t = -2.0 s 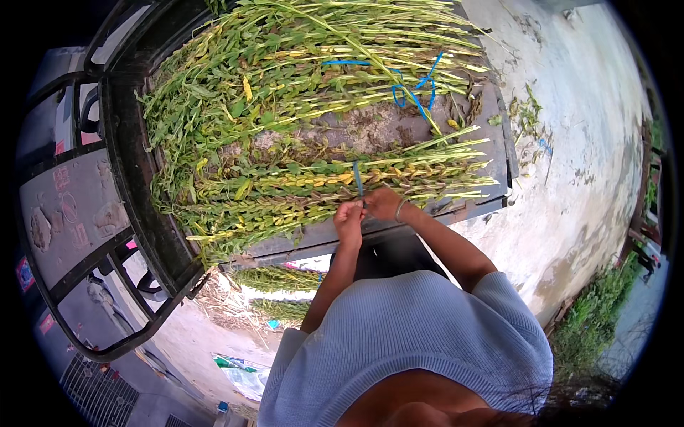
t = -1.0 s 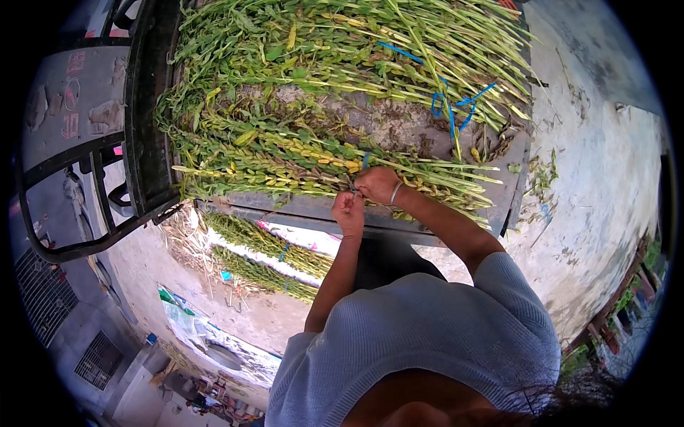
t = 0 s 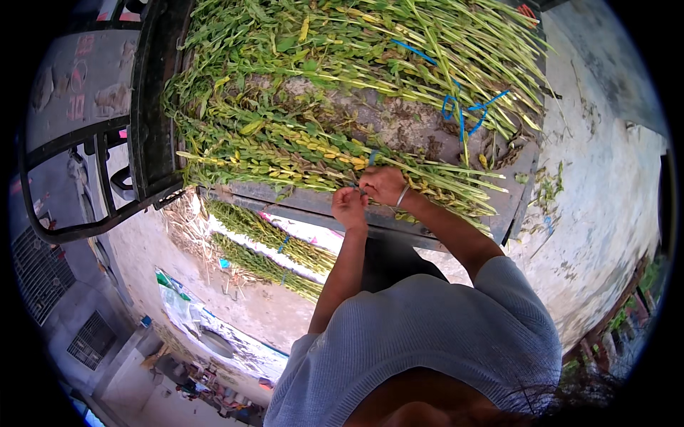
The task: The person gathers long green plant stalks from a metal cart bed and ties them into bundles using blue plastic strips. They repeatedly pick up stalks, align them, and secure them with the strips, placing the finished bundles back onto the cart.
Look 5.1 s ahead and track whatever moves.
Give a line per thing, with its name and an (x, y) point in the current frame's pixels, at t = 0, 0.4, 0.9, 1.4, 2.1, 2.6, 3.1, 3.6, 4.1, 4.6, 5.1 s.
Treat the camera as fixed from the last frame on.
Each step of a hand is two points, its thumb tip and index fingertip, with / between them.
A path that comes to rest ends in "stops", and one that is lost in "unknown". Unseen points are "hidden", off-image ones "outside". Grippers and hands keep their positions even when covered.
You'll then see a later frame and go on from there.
tied bundle of green stalks: (324, 160) (324, 161) (326, 161) (325, 162) (321, 162) (321, 161) (321, 161) (319, 160) (313, 156) (293, 176) (276, 197)
left hand: (354, 189)/(352, 188) (358, 192)/(362, 190) (359, 192)/(359, 190) (360, 195)/(361, 191) (368, 193)/(368, 190) (366, 192)/(364, 193) (363, 197)/(361, 197) (368, 195)/(361, 197) (349, 200)/(345, 200) (298, 206)/(325, 177) (284, 204)/(312, 169)
right hand: (367, 187)/(367, 186) (366, 188)/(367, 186) (370, 193)/(368, 187) (372, 192)/(374, 187) (377, 192)/(376, 188) (375, 184)/(377, 181) (379, 183)/(381, 181) (375, 184)/(376, 181) (366, 168)/(371, 158) (344, 197)/(342, 171) (345, 283)/(329, 275)

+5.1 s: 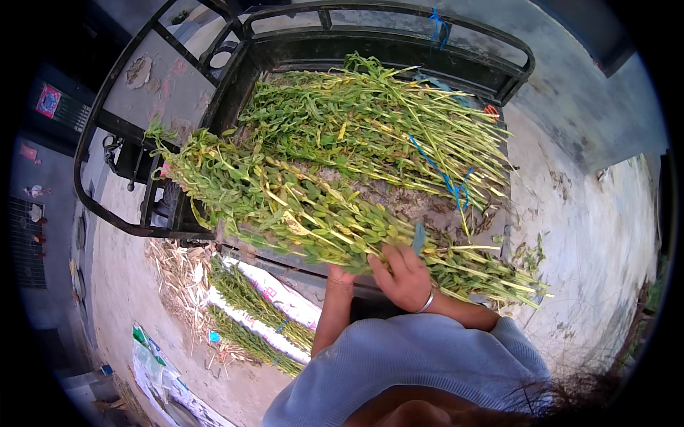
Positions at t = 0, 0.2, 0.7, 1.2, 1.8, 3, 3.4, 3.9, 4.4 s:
tied bundle of green stalks: (331, 224) (319, 228) (203, 166) (272, 119) (279, 140) (195, 333) (216, 408) (192, 394) (269, 314)
left hand: (330, 238)/(346, 223) (312, 227)/(325, 211) (226, 210)/(230, 175) (314, 222)/(306, 196) (309, 221)/(290, 177) outside/(142, 417) (233, 415)/(214, 411) (242, 385)/(237, 391) (368, 400)/(377, 402)
right hand: (382, 273)/(376, 256) (389, 293)/(380, 278) (353, 332)/(347, 195) (378, 267)/(396, 181) (379, 258)/(387, 174) (210, 419)/(181, 396) (252, 406)/(239, 395) (278, 367)/(270, 353) (321, 291)/(325, 289)

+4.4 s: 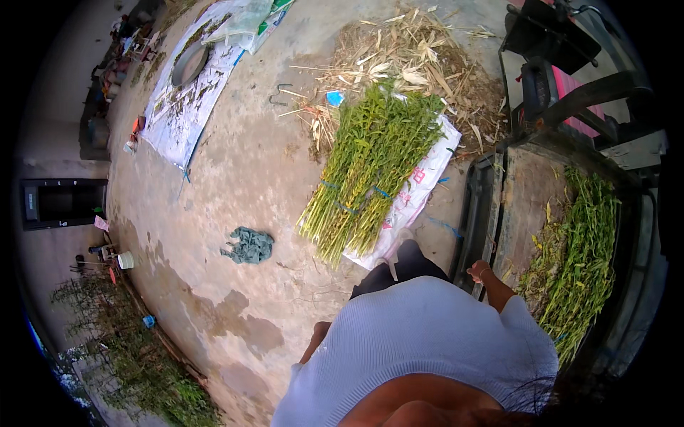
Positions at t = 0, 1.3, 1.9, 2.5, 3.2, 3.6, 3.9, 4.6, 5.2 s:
blue plastic strips: (533, 377) (533, 377) (535, 380) (532, 379) (537, 368) hidden (564, 369) (566, 397) (565, 368)
long thin green stalk: (544, 407) (544, 407) (544, 407) (553, 367) (546, 333) stops
left hand: (339, 322)/(335, 330) (425, 269)/(422, 270) (452, 291)/(451, 290) (504, 290)/(504, 287) (446, 258)/(445, 254) (486, 279)/(486, 275) (548, 334)/(542, 334) (577, 370)/(569, 370) (591, 277)/(588, 280)
right hand: (467, 269)/(472, 275) (478, 358)/(478, 360) (525, 348)/(521, 349) (516, 362)/(511, 361) (548, 342)/(547, 339) (588, 380)/(590, 373) (530, 349)/(533, 344) (548, 349)/(543, 348) (543, 359)/(540, 359)

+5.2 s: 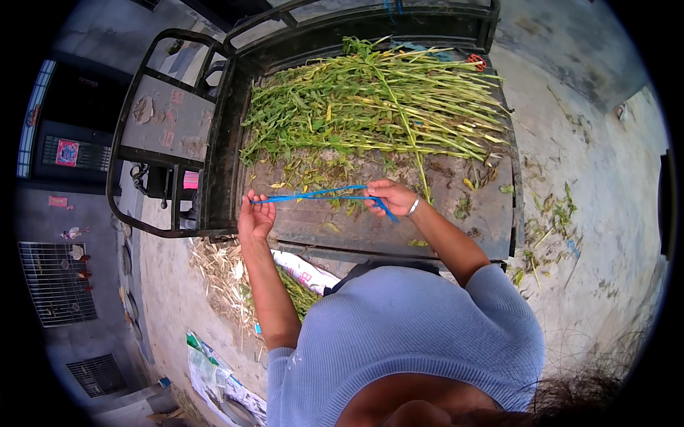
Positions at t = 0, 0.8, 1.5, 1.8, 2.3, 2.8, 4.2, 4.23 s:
blue plastic strips: (318, 194) (310, 214) (325, 228) (297, 234) (321, 244) (324, 237) (343, 184) (344, 183)
left hand: (243, 195)/(250, 192) (240, 222)/(246, 216) (262, 233)/(271, 233) (270, 249)/(278, 249) (294, 254)/(299, 254) (297, 253)/(302, 253) (352, 201)/(359, 204) (351, 200)/(358, 203)
right hand: (369, 189)/(369, 195) (374, 203)/(371, 205) (403, 189)/(404, 191) (427, 130)/(424, 131) (423, 134)/(426, 135) (420, 133)/(423, 136) (356, 245)/(359, 243) (359, 239)/(361, 237)

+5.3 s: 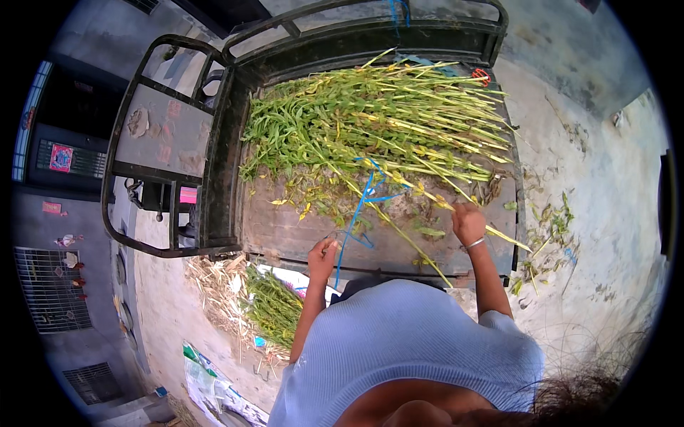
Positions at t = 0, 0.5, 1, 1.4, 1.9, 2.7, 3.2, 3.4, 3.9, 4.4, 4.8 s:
blue plastic strips: (361, 205) (376, 197) (373, 200) (309, 179) (275, 209) (351, 244) (383, 253) (388, 252) (383, 249) (381, 248) (365, 267)
green stalk with yellowish pods: (406, 184) (397, 210) (412, 201) (427, 168) (433, 160) stops
left hand: (334, 244)/(332, 240) (363, 171)/(369, 181) (344, 168)/(345, 170) (242, 171)/(243, 173) (233, 189)/(247, 176) (370, 285)/(359, 285) (350, 305)/(344, 309) (341, 314)/(342, 322) (319, 322)/(324, 327) (309, 325)/(315, 327) (316, 332)/(317, 333)
right hand: (456, 212)/(458, 207) (484, 225)/(483, 219) (482, 228)/(483, 223) (475, 224)/(474, 229) (434, 211)/(434, 203) (361, 230)/(346, 243) (415, 181)/(409, 192) (420, 181)/(413, 190) (424, 169)/(416, 173) (429, 164)/(420, 165) (399, 189)/(399, 202)

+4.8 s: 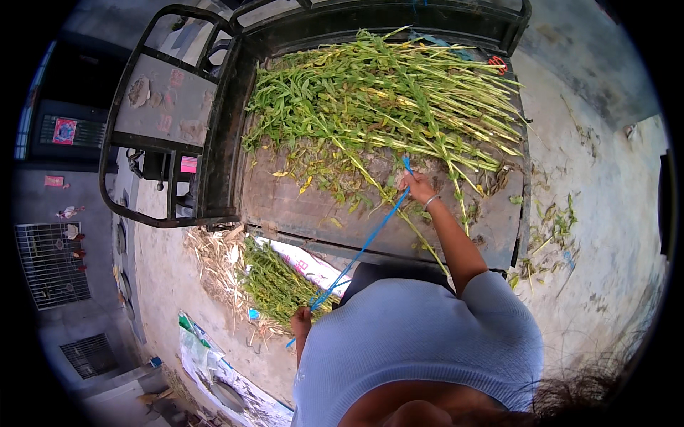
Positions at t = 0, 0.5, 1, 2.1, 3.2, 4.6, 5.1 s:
blue plastic strips: (363, 248) (366, 206) (340, 191) (372, 174) stops
long thin green stalk: (369, 179) (369, 179) (355, 160) (317, 178) (351, 224) (376, 215) (365, 210)
green stalk with yellowish pods: (438, 139) (438, 139) (438, 139) (438, 139) (431, 125) (385, 213) (377, 205)
left hand: (310, 309)/(311, 311) (369, 218)/(368, 210) (348, 203)/(354, 208) (367, 173)/(359, 164) (350, 223)/(351, 225) (328, 205)/(337, 210) (346, 218)/(338, 205)
right hand: (405, 170)/(404, 184) (369, 191)/(370, 203) (377, 193)/(384, 183) (379, 197)/(372, 189) (438, 194)/(446, 181) (423, 221)/(420, 213) (423, 210)/(424, 197)

